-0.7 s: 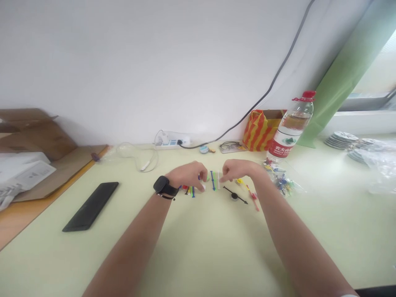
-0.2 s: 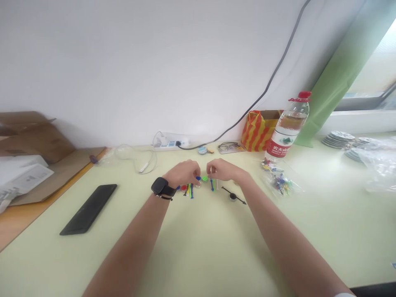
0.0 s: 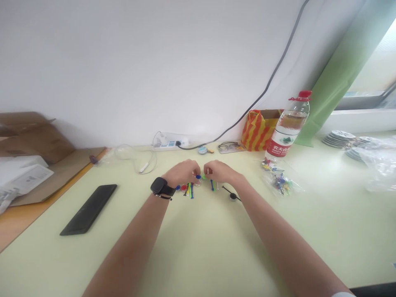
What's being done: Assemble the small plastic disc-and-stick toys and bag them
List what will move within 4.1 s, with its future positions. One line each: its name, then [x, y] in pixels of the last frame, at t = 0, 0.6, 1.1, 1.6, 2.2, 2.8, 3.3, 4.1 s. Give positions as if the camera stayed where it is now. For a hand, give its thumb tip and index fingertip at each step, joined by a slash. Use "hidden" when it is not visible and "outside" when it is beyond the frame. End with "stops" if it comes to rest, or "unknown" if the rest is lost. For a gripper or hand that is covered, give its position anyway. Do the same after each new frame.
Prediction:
black plastic disc: [233, 196] [233, 195] [213, 161] [208, 160] [207, 184] stops
black plastic stick: [233, 196] [234, 195] [214, 159] [214, 154] [223, 180] [219, 183] stops
left hand: [200, 183]/[199, 179] [199, 185]/[199, 177] [216, 162]/[216, 159] [214, 169]/[212, 169] [208, 191]/[211, 188] [208, 185]/[208, 182] [209, 187]/[208, 181] [199, 185]/[201, 174]
right hand: [208, 178]/[206, 177] [236, 203]/[235, 196] [213, 164]/[214, 162] [218, 162]/[212, 162] [230, 176]/[227, 174] [213, 178]/[214, 174] [214, 183]/[213, 178] [239, 182]/[239, 180]

